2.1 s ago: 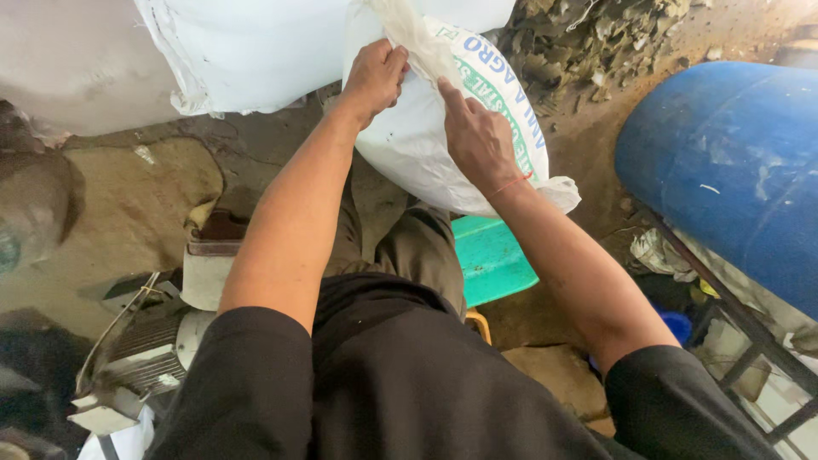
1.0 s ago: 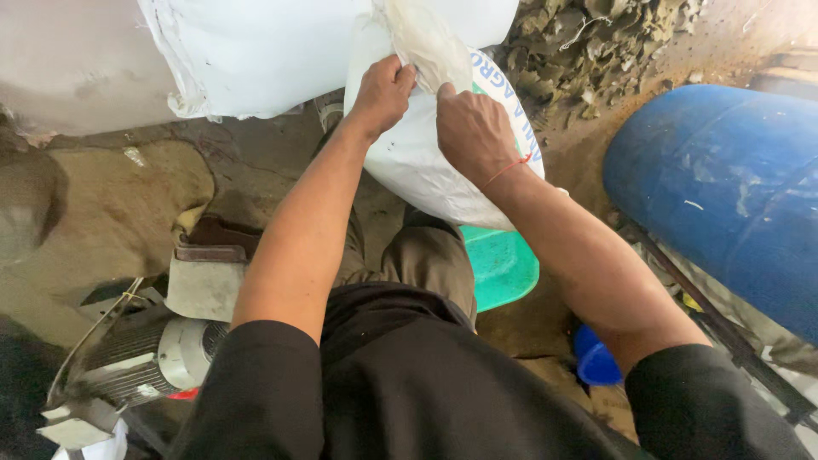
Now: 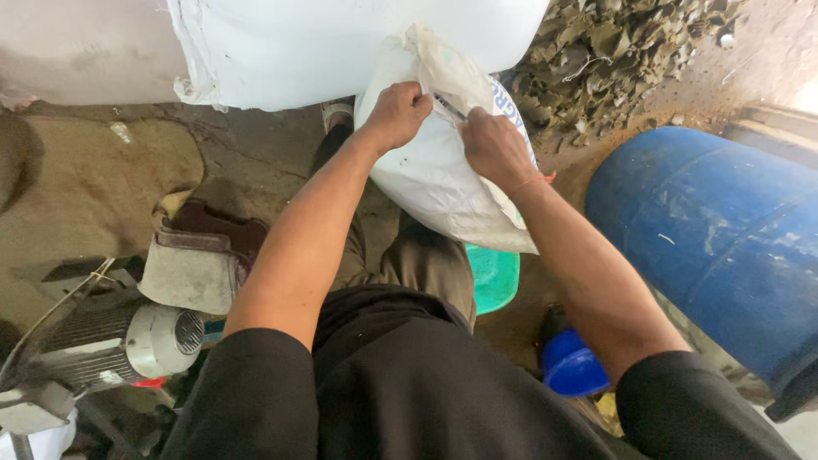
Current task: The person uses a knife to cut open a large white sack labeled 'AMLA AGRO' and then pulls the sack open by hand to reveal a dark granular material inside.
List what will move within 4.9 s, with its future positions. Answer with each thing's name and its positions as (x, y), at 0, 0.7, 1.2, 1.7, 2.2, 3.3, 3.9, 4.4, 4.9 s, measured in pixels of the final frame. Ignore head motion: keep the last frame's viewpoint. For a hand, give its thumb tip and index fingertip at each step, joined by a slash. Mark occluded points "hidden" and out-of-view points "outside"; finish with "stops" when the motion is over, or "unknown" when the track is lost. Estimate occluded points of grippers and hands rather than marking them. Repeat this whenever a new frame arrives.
thin knife with orange handle: (452, 110) (449, 100) (458, 91) (457, 94) (455, 96) (436, 76) (443, 65) (437, 70) (429, 67)
left hand: (430, 96)/(417, 108) (435, 82)/(428, 97) (449, 61)/(422, 22) (448, 60)/(422, 78) (430, 74)/(419, 87) (435, 81)/(424, 90) (432, 76)/(422, 88) (427, 66)/(422, 78) (423, 69)/(418, 81)
right hand: (463, 125)/(474, 128) (466, 116)/(477, 121) (467, 93)/(483, 107) (466, 102)/(479, 118) (467, 108)/(477, 122) (446, 82)/(457, 94) (448, 73)/(462, 85) (439, 74)/(455, 89) (430, 66)/(443, 75)

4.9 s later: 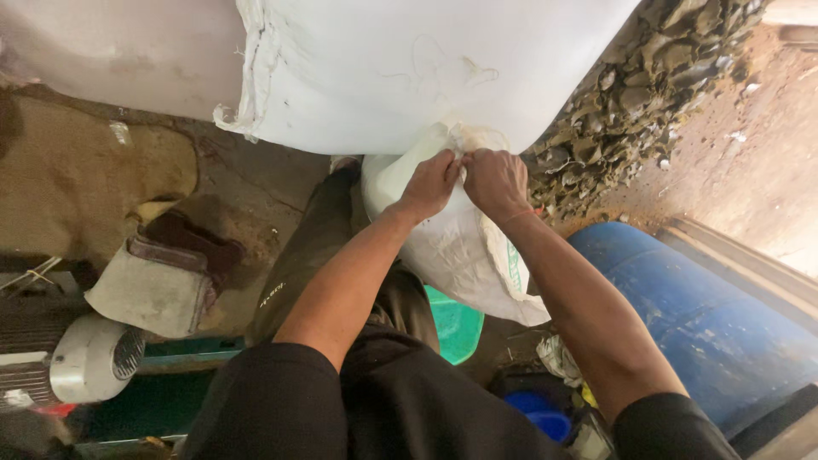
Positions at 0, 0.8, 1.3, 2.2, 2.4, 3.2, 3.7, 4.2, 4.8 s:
white AMLA AGRO sack: (458, 220) (456, 222) (457, 224) (476, 224) (475, 231) (466, 229) stops
thin knife with orange handle: (466, 161) (455, 155) (467, 149) (519, 200) (530, 210) (484, 173) (456, 233) (488, 234) (439, 264)
left hand: (460, 161)/(453, 168) (452, 166)/(445, 171) (442, 161)/(435, 163) (454, 177)/(456, 171) (443, 190)/(454, 178) (435, 200)/(442, 194) (452, 188)/(445, 175) (440, 187)/(435, 170) (439, 191)/(433, 165)
right hand: (469, 162)/(476, 170) (470, 160)/(476, 167) (472, 149)/(485, 162) (508, 238)/(501, 243) (502, 221)/(511, 215) (465, 189)/(474, 196) (434, 240)/(439, 225) (475, 231)/(482, 227) (445, 274)/(458, 250)

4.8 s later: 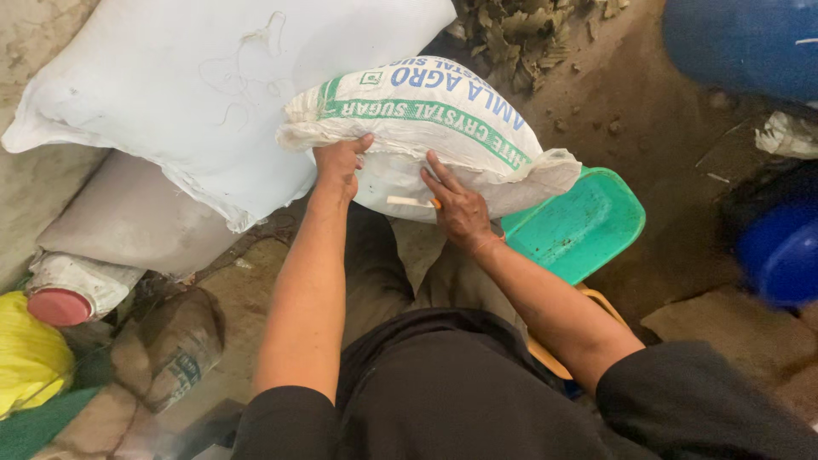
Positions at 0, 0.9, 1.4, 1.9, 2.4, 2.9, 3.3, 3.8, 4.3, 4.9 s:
white AMLA AGRO sack: (422, 138) (419, 142) (417, 143) (422, 145) (418, 142) (406, 150) (407, 151) (412, 151) (408, 153) (406, 156)
thin knife with orange handle: (419, 202) (456, 136) (474, 140) (424, 104) (378, 120) (375, 125) (373, 129) (377, 141) (377, 147) (400, 164)
left hand: (370, 137)/(349, 120) (353, 120)/(349, 118) (366, 145)/(354, 127) (361, 103)/(356, 122) (363, 143)/(350, 111) (360, 138)/(343, 97) (371, 145)/(358, 136) (369, 151)/(360, 152) (367, 162)/(358, 162) (365, 168)/(357, 169)
right hand: (437, 203)/(423, 175) (444, 144)/(452, 141) (452, 144)/(460, 139) (399, 122)/(418, 122) (381, 140)/(370, 157) (423, 100)/(425, 108) (386, 131)/(403, 128) (399, 146)/(399, 132) (402, 152)/(403, 143) (404, 169)/(424, 166)

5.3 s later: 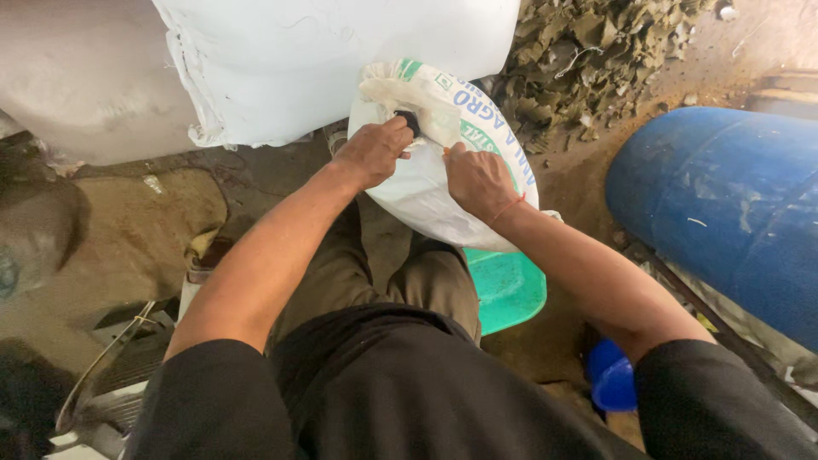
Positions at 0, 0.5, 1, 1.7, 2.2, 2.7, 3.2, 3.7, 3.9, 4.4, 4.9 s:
thin knife with orange handle: (438, 144) (430, 145) (435, 153) (446, 155) (459, 151) (460, 162) (461, 165) (450, 164) (449, 163) (463, 176) (468, 180)
left hand: (406, 150)/(398, 147) (402, 155)/(397, 153) (394, 162)/(388, 160) (395, 169)/(386, 167) (419, 166)/(423, 147) (435, 162)/(421, 165) (434, 174)/(426, 173) (437, 177)/(427, 175) (435, 178)/(426, 177) (435, 181)/(428, 186) (431, 191)/(424, 194)
right hand: (443, 156)/(458, 163) (439, 158)/(451, 164) (441, 160)/(455, 169) (454, 170)/(465, 176) (471, 166)/(482, 167) (469, 181)/(476, 181) (471, 180)/(479, 179) (468, 183)/(473, 183) (464, 179)/(469, 177) (479, 189)/(483, 186) (479, 192)/(485, 189)

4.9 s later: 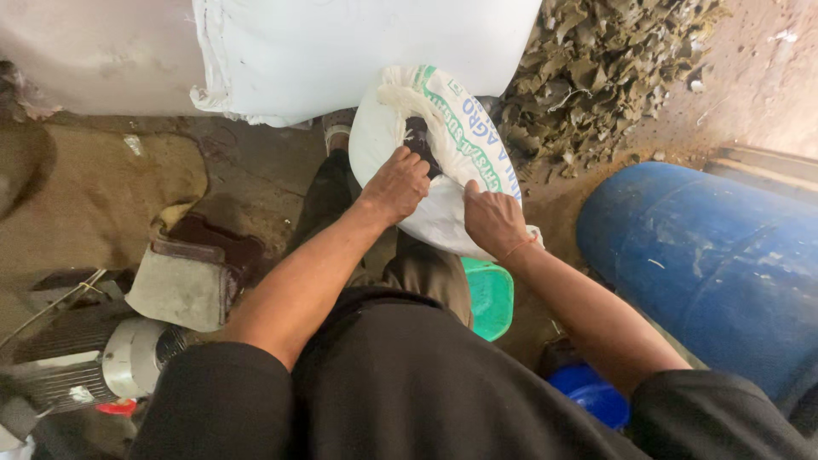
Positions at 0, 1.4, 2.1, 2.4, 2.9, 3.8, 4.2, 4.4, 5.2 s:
thin knife with orange handle: (460, 185) (492, 186) (463, 186) (452, 186) (460, 196) (475, 164) (501, 157) (567, 124) (499, 172)
left hand: (424, 189)/(416, 191) (448, 203)/(429, 185) (427, 196)/(427, 202) (430, 198)/(429, 202) (426, 212)/(424, 215) (460, 212)/(455, 188) (462, 182)/(457, 181) (455, 179)/(451, 179) (439, 217)/(438, 204)
right hand: (469, 198)/(474, 196) (495, 193)/(505, 194) (484, 203)/(488, 203) (472, 198)/(476, 197) (475, 207)/(478, 206) (458, 175)/(472, 177) (492, 158)/(498, 167) (549, 144)/(550, 157) (476, 186)/(480, 193)

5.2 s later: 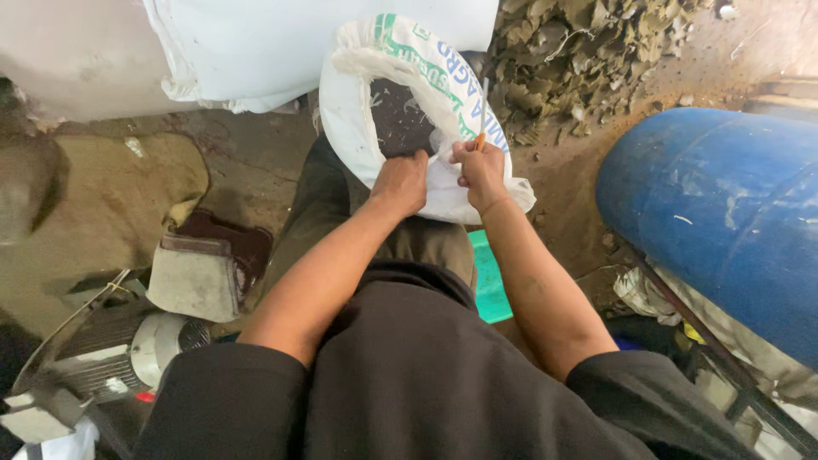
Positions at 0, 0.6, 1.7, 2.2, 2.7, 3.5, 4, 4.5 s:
thin knife with orange handle: (482, 125) hidden (454, 166) (450, 166) (448, 166) (444, 166) (453, 169) (464, 172)
left hand: (420, 182)/(418, 167) (416, 179)/(419, 176) (437, 172)/(432, 174) (419, 177)/(420, 181) (431, 178)/(418, 176) (420, 176)/(417, 182) (418, 161)/(410, 152) (421, 139)/(425, 137)
right hand: (459, 144)/(464, 151) (458, 159)/(460, 155) (464, 183)/(475, 181) (455, 187)/(460, 185) (454, 183)/(467, 185) (449, 178)/(457, 179) (483, 177)/(486, 171) (471, 196)/(473, 179)

